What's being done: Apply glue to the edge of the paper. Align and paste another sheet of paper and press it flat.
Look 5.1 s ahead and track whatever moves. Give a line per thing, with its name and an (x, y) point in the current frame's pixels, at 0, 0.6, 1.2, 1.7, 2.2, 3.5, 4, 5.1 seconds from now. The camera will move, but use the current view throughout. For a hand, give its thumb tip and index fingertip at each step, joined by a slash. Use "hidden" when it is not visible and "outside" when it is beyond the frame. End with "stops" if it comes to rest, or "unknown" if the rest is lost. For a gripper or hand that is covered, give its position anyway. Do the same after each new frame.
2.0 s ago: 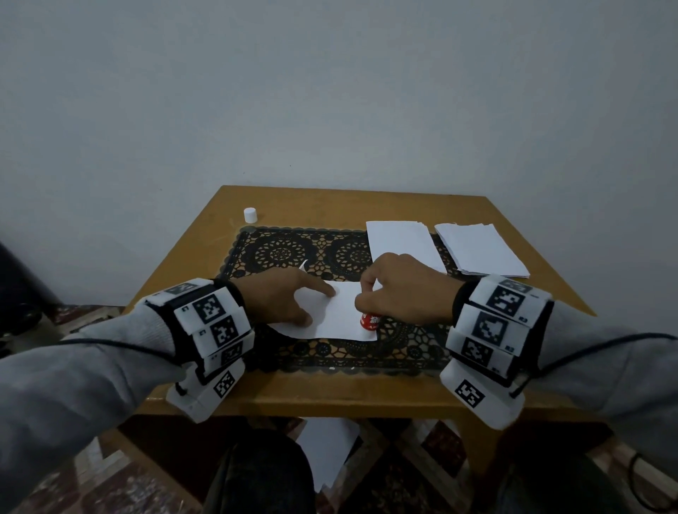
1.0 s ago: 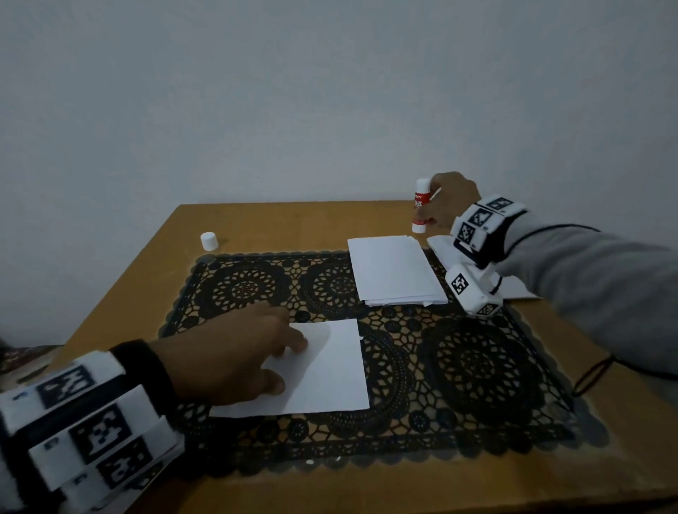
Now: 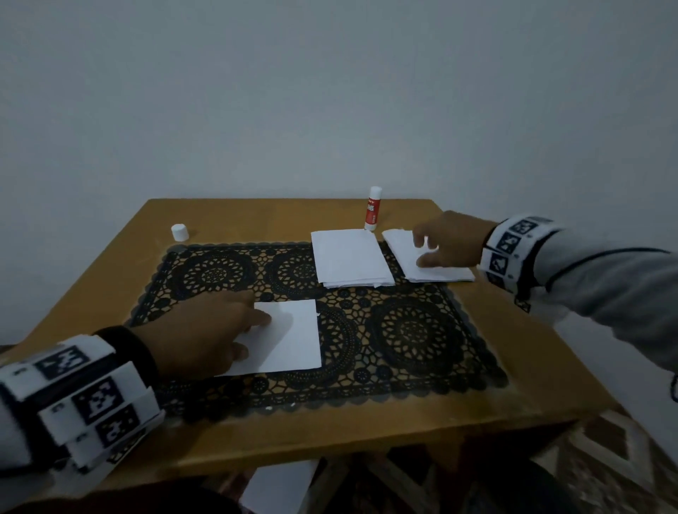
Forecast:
white paper sheet: (418, 255) (411, 248) (425, 246) (402, 195) (264, 279) (245, 342) (243, 344) (252, 345)
left hand: (260, 343)/(286, 309) (256, 347)/(285, 311) (258, 345)/(279, 321) (252, 312)/(264, 300) (217, 266)/(218, 288) (216, 328)/(186, 334) (216, 369)/(226, 310) (257, 398)/(249, 331)
right hand: (418, 263)/(420, 247) (416, 279)/(416, 271) (439, 236)/(439, 237) (443, 172)/(446, 171) (329, 259)/(335, 257) (309, 333)/(324, 335) (277, 400)/(278, 333) (289, 360)/(291, 305)

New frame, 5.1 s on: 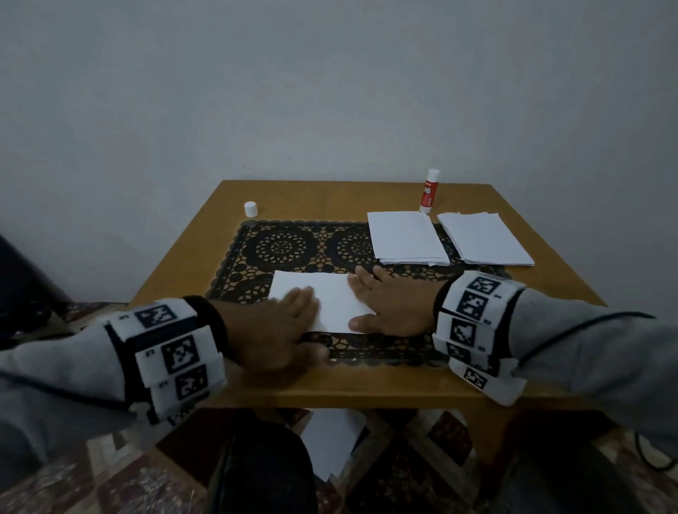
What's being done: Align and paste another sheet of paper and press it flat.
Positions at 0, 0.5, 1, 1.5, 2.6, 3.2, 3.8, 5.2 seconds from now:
left hand: (324, 350)/(315, 295) (312, 355)/(288, 298) (298, 323)/(295, 269) (282, 330)/(295, 269) (327, 319)/(315, 269) (319, 324)/(317, 275) (286, 285)/(285, 270) (288, 272)/(290, 249)
right hand: (350, 324)/(350, 276) (351, 324)/(351, 276) (338, 324)/(346, 275) (337, 321)/(338, 274) (356, 324)/(361, 273) (352, 326)/(337, 286) (358, 322)/(345, 283) (367, 287)/(384, 289)

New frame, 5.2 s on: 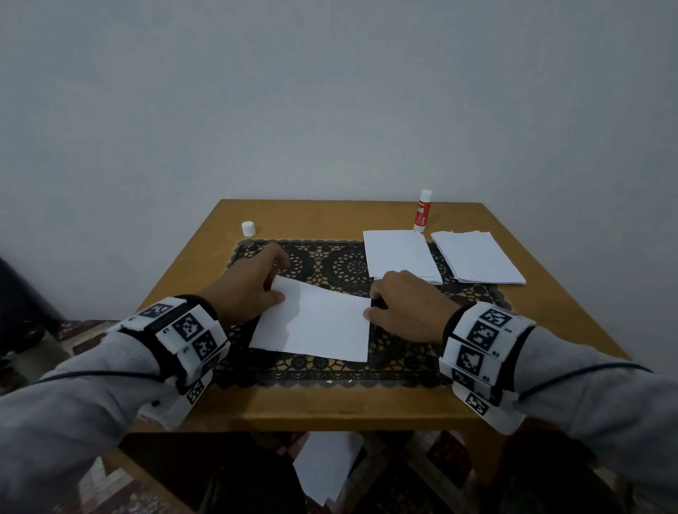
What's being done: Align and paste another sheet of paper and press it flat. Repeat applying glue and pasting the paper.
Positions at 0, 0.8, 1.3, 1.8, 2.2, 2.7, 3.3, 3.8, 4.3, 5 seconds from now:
white paper sheet: (315, 320) (272, 279) (247, 264) stops
white paper sheet: (400, 254) (400, 254) (400, 254) (400, 254) (400, 254) (400, 254) (416, 253) (416, 254) (407, 245) (344, 316)
left hand: (285, 292)/(287, 269) (236, 251)/(232, 253) (205, 272)/(208, 267) (207, 277)/(211, 272) (257, 252)/(262, 249) (397, 269)/(400, 259) (408, 280)/(405, 263) (403, 275)/(406, 261) (382, 246)/(385, 254) (291, 308)/(323, 317)
right hand: (362, 308)/(379, 309) (332, 284)/(334, 284) (289, 264)/(291, 267) (283, 259)/(286, 258) (361, 241)/(366, 253) (429, 253)/(429, 256) (449, 232)/(451, 237) (454, 237)/(455, 240) (455, 244)/(455, 246) (415, 223)/(432, 212)

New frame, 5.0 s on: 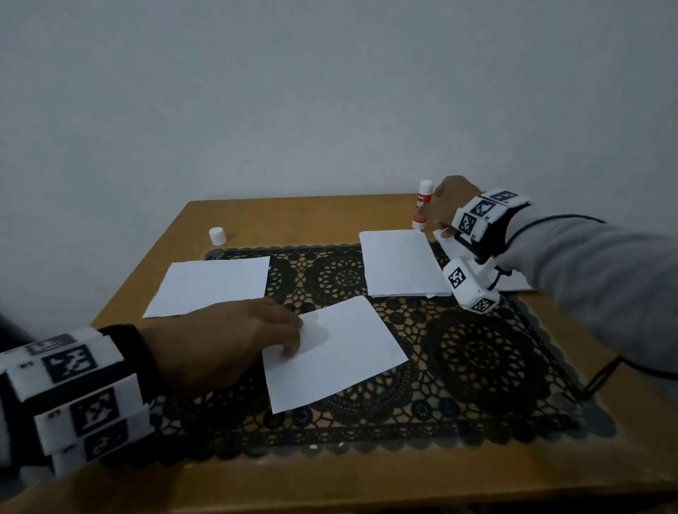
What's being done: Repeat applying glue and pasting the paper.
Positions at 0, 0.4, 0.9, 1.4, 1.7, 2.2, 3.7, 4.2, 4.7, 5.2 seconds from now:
red and white glue stick: (423, 205) (424, 204) (402, 216) (355, 262) (317, 265) (285, 287) (369, 277) (360, 283) (388, 315) (414, 293)
left hand: (264, 341)/(306, 349) (253, 344)/(268, 363) (306, 420)/(321, 336) (292, 424)/(315, 349) (307, 457)/(324, 367) (309, 467)/(324, 367) (319, 377)/(345, 340) (314, 378)/(356, 322) (314, 379)/(352, 322) (334, 383)/(330, 297)
right hand: (414, 219)/(433, 205) (412, 220)/(424, 213) (401, 210)/(412, 214) (342, 246)/(359, 234) (304, 249)/(328, 242) (272, 274)/(286, 267) (353, 274)/(362, 257) (344, 281)/(352, 267) (369, 312)/(378, 298) (398, 282)/(408, 287)

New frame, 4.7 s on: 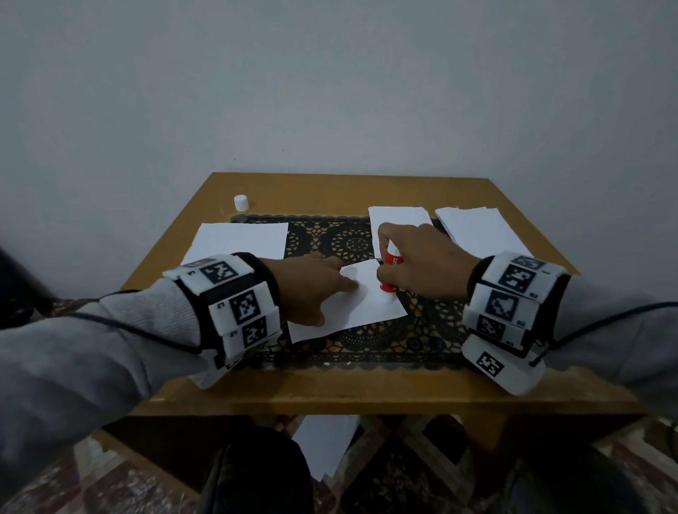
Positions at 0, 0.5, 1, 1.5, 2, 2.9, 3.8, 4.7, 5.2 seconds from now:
red and white glue stick: (391, 270) (415, 252) (422, 256) (425, 254) (410, 247) (351, 249) (364, 308) (386, 270) (377, 279)
white paper sheet: (345, 299) (343, 299) (341, 298) (337, 286) (309, 324) (325, 308) (317, 303) (333, 311) (330, 313)
left hand: (326, 320)/(360, 278) (343, 324)/(341, 258) (341, 320)/(327, 270) (339, 297)/(329, 264) (295, 309)/(331, 302) (330, 314)/(334, 275) (319, 249)/(339, 250) (308, 296)/(322, 288) (322, 309)/(338, 286)
right hand: (375, 267)/(383, 256) (401, 242)/(410, 247) (409, 245)/(417, 246) (411, 244)/(419, 245) (396, 237)/(404, 238) (337, 248)/(345, 240) (342, 305)/(350, 297) (367, 256)/(384, 264) (360, 267)/(376, 271)

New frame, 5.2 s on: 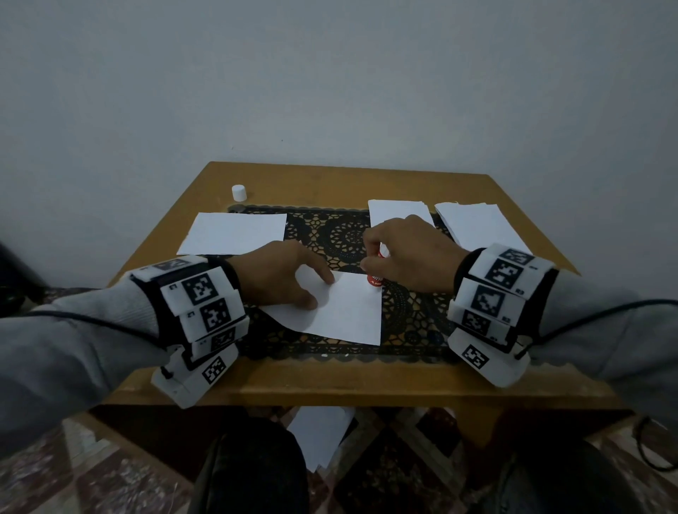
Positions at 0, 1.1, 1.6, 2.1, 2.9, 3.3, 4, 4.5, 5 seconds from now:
red and white glue stick: (377, 271) (421, 203) (413, 166) (418, 171) stops
white paper sheet: (480, 227) (480, 227) (480, 227) (480, 227) (480, 227) (471, 218) (476, 222) (507, 206) (404, 200)
left hand: (321, 300)/(336, 278) (325, 302)/(330, 277) (313, 277)/(315, 275) (312, 283)/(316, 277) (311, 288)/(322, 281) (312, 288)/(322, 283) (313, 288)/(321, 282) (311, 277)/(319, 271) (334, 222)/(340, 197)
right hand: (359, 259)/(376, 263) (413, 220)/(413, 219) (411, 180)/(419, 171) (413, 187)/(428, 178) (467, 254)/(463, 237) (462, 240)/(474, 246) (480, 233)/(490, 237) (517, 198)/(515, 205) (447, 163)/(450, 170)

